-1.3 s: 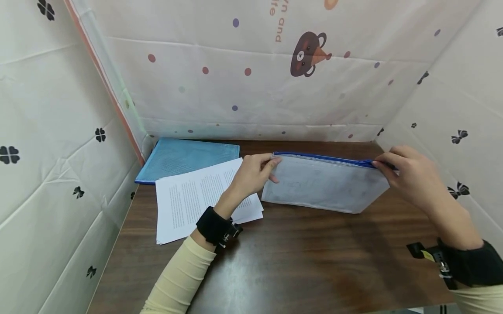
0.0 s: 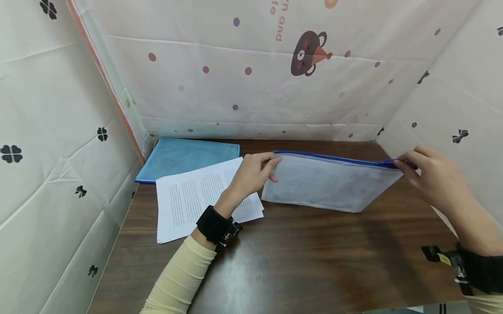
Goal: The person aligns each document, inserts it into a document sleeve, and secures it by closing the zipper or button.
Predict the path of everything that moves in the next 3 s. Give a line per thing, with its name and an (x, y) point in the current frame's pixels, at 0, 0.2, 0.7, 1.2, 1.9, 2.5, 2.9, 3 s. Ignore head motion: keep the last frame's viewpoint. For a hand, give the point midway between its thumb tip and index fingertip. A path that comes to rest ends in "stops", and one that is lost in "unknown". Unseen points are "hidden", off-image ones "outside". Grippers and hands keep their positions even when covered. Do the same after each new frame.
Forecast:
left hand: (280, 166) (282, 166) (284, 166) (283, 168) (280, 162) (278, 158) (280, 154) (279, 151)
right hand: (403, 166) (408, 168) (420, 170) (431, 172) (430, 165) (358, 160) (348, 173) (349, 171)

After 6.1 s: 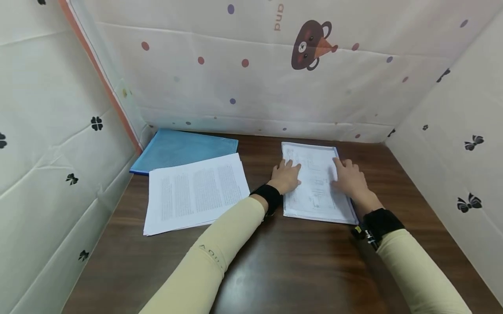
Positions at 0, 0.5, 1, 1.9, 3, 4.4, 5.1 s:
clear zip sleeve with documents: (316, 181) (308, 180) (316, 186) (347, 225) stops
stack of printed papers: (197, 192) (197, 192) (197, 192) (197, 192) (200, 196) (205, 226) (205, 226)
left hand: (303, 173) (303, 176) (303, 176) (258, 138) (217, 153) (187, 176) (184, 167)
right hand: (335, 171) (307, 181) (307, 181) (306, 157) (293, 159) (275, 167) (281, 165)

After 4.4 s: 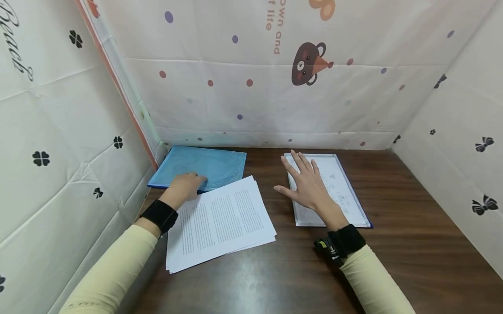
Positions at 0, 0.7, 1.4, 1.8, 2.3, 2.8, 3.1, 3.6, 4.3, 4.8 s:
blue mesh zip sleeve: (200, 168) (198, 167) (220, 167) (230, 176) (245, 203) (248, 228) (254, 225) (279, 230) (295, 194) (287, 192)
left hand: (201, 185) (197, 177) (225, 166) (239, 177) (260, 189) (274, 170) (273, 172) (281, 169) (267, 155) (263, 160)
right hand: (281, 173) (285, 170) (263, 173) (274, 170) (288, 171) (280, 177) (281, 172) (290, 161) (288, 149) (285, 149)

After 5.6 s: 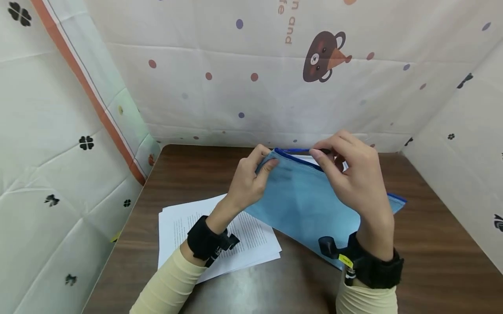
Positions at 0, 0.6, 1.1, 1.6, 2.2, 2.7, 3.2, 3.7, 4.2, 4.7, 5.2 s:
blue mesh zip sleeve: (316, 202) (315, 202) (313, 196) (313, 197) (312, 187) (308, 182) (306, 181) (303, 179) (301, 178) stops
left hand: (278, 164) (276, 164) (271, 160) (274, 159) (266, 151) (261, 148) (258, 145) (255, 144) (253, 143) stops
right hand: (316, 153) (315, 155) (329, 150) (330, 150) (336, 147) (342, 145) (342, 146) (344, 145) stops

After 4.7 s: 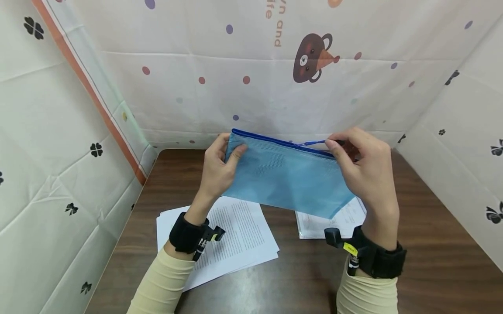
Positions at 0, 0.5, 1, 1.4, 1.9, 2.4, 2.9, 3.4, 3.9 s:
blue mesh zip sleeve: (293, 174) (291, 172) (289, 168) (289, 170) (287, 169) (286, 167) (285, 166) stops
left hand: (245, 143) (243, 141) (237, 138) (235, 138) (232, 137) (229, 136) (227, 135) (226, 135) (222, 133)
right hand: (334, 140) (334, 139) (342, 135) (345, 136) (347, 137) (351, 137) (354, 136) (359, 136) (369, 135)

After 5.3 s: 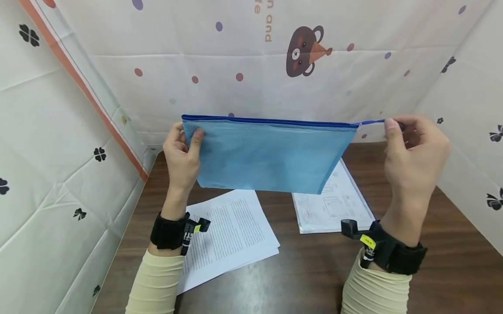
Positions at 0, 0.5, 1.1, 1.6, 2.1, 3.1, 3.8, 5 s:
blue mesh zip sleeve: (266, 154) (263, 155) (286, 149) (291, 141) (324, 135) (289, 167) (300, 196) (306, 199)
left hand: (198, 126) (198, 127) (221, 138) (232, 141) (269, 159) (281, 165) (281, 179) (275, 209)
right hand: (399, 115) (397, 118) (306, 137) (312, 129) (315, 135) (275, 159) (271, 170) (268, 194)

